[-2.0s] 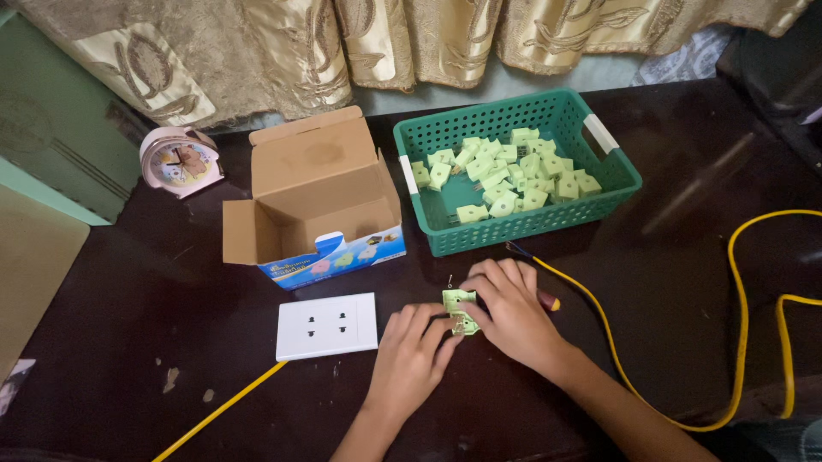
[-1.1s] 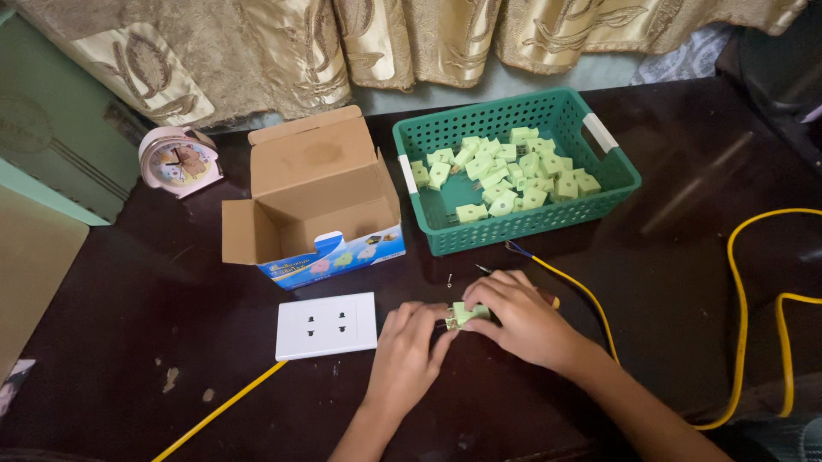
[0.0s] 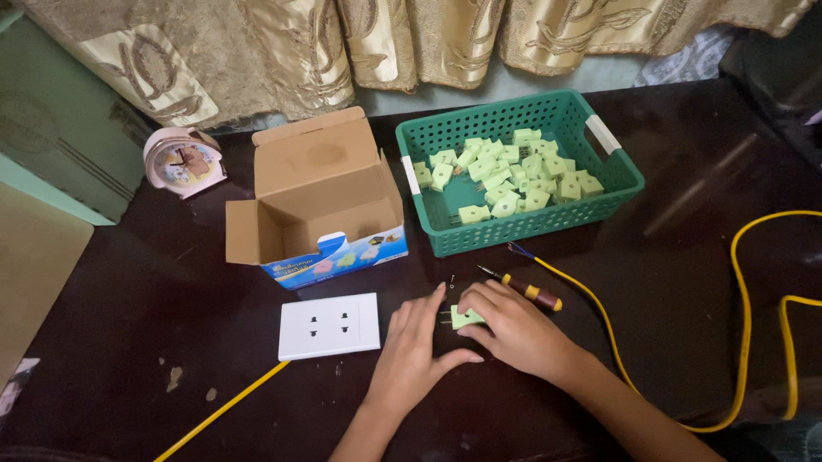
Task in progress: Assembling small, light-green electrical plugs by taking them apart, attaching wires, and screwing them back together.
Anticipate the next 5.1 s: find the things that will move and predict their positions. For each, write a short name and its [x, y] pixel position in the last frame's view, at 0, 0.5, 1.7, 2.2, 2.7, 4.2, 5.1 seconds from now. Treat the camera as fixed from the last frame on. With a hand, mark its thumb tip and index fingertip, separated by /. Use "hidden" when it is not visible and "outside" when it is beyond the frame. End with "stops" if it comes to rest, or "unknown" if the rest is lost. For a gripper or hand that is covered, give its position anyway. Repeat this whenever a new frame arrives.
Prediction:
light-green two-pin plug: [466, 316] [473, 317] [477, 295] [472, 296] [473, 306] [469, 291] [463, 296]
left hand: [479, 358]/[444, 287] [478, 349]/[452, 294] [449, 311]/[445, 308] [449, 310]/[441, 303] [435, 307]/[443, 300] [453, 307]/[449, 307] [452, 300]/[450, 289]
right hand: [459, 331]/[461, 316] [471, 330]/[474, 318] [476, 299]/[478, 288] [473, 301]/[475, 289] [464, 321]/[471, 308] [479, 289]/[472, 287] [476, 295]/[457, 288]

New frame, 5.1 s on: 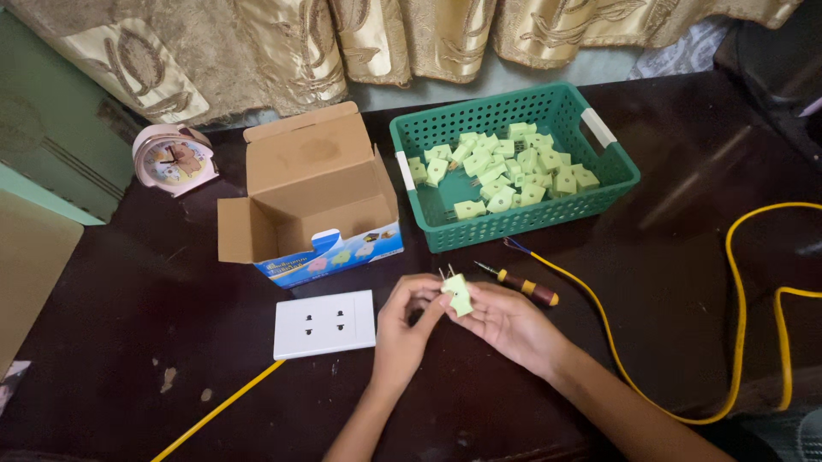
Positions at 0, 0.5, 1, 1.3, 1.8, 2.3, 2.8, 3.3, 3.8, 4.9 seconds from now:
light-green two-pin plug: [457, 294] [451, 273] [434, 286] [431, 283] [433, 284] [434, 284] [439, 286] [444, 290] [433, 285] [429, 280]
red and yellow screwdriver: [521, 285] [521, 285] [521, 285] [521, 285] [521, 285] [521, 285] [521, 285] [521, 285] [508, 280] [478, 302]
left hand: [446, 298]/[444, 287] [446, 298]/[453, 276] [434, 293]/[437, 284] [431, 291]/[434, 282] [433, 292]/[436, 283] [433, 291]/[438, 283] [437, 293]/[442, 286] [439, 294]/[453, 288] [427, 289]/[439, 280] [426, 292]/[429, 282]
right hand: [470, 292]/[451, 285] [459, 294]/[453, 271] [447, 322]/[437, 288] [467, 285]/[461, 267] [455, 285]/[460, 283] [460, 289]/[467, 287] [452, 293]/[458, 290] [455, 299]/[446, 290] [496, 276]/[498, 259] [460, 310]/[473, 302]

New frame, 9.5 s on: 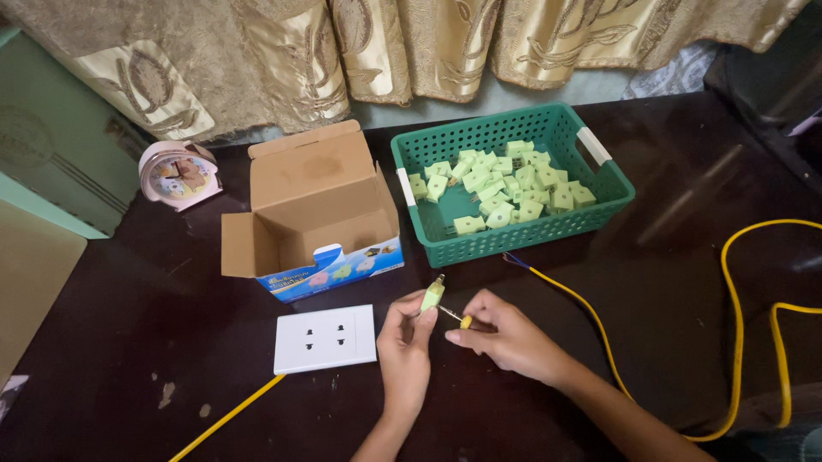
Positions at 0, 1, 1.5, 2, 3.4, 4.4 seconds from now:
right hand: [450, 335]/[470, 326] [460, 315]/[472, 335] [457, 336]/[476, 318] [461, 315]/[470, 337] [466, 305]/[485, 336] [467, 307]/[488, 339]

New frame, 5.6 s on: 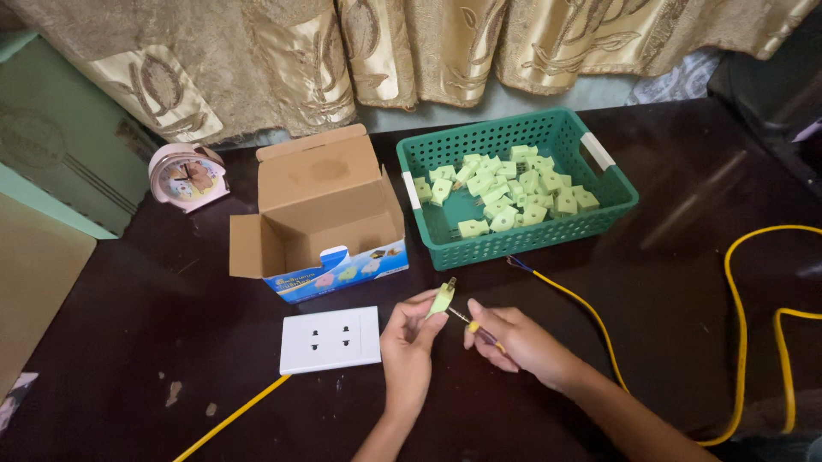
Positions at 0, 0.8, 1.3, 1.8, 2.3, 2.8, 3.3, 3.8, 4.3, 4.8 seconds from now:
light-green two-pin plug: [442, 299] [442, 298] [429, 292] [355, 202] [382, 228] stops
light-green two-pin plug: [473, 227] [473, 227] [473, 227] [473, 227] [473, 227] [473, 227] [473, 227] [473, 227] [476, 222] [480, 271]
red and yellow screwdriver: [480, 332] [488, 342] [486, 343] [495, 336] [499, 335] [493, 337] [492, 338] [493, 339] [497, 337] [506, 262]
left hand: [443, 315]/[437, 311] [442, 313]/[438, 309] [425, 305]/[420, 285] [358, 199]/[345, 186] [374, 223]/[360, 218] [372, 222]/[356, 217] [391, 161]/[396, 145] [458, 227]/[478, 218] [456, 227]/[470, 219] [479, 298]/[479, 250]
right hand: [472, 301]/[470, 349] [462, 314]/[469, 343] [463, 314]/[458, 346] [470, 305]/[468, 334] [471, 305]/[471, 334] [465, 307]/[465, 335] [461, 307]/[463, 335] [461, 313]/[465, 336] [467, 310]/[470, 335] [510, 275]/[509, 257]

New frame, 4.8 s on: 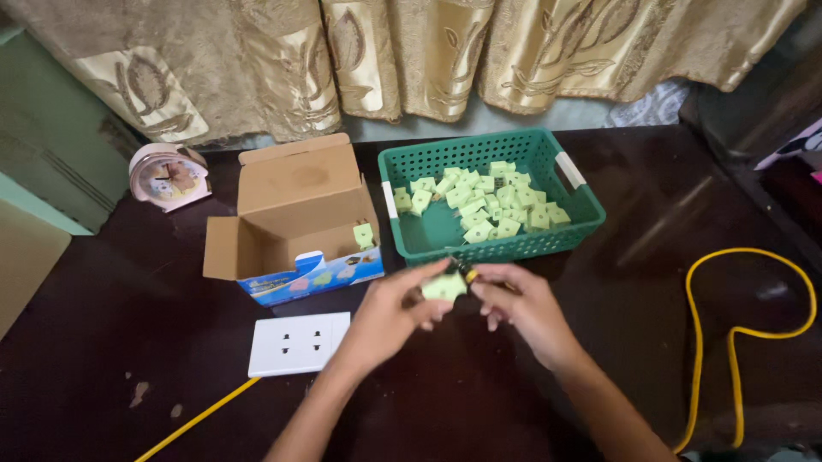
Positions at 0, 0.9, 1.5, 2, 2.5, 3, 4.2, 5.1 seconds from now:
light-green two-pin plug: [443, 286] [441, 328] stops
red and yellow screwdriver: [474, 277] [472, 286] [460, 299] [458, 299] [453, 301] stops
left hand: [444, 312]/[445, 265] [439, 344]/[437, 322] stops
right hand: [476, 290]/[478, 272] [477, 271]/[472, 268] [455, 289]/[456, 277] [452, 288]/[450, 271] [454, 294]/[447, 264] [446, 295]/[464, 297] [453, 290]/[437, 283] [453, 290]/[454, 293]

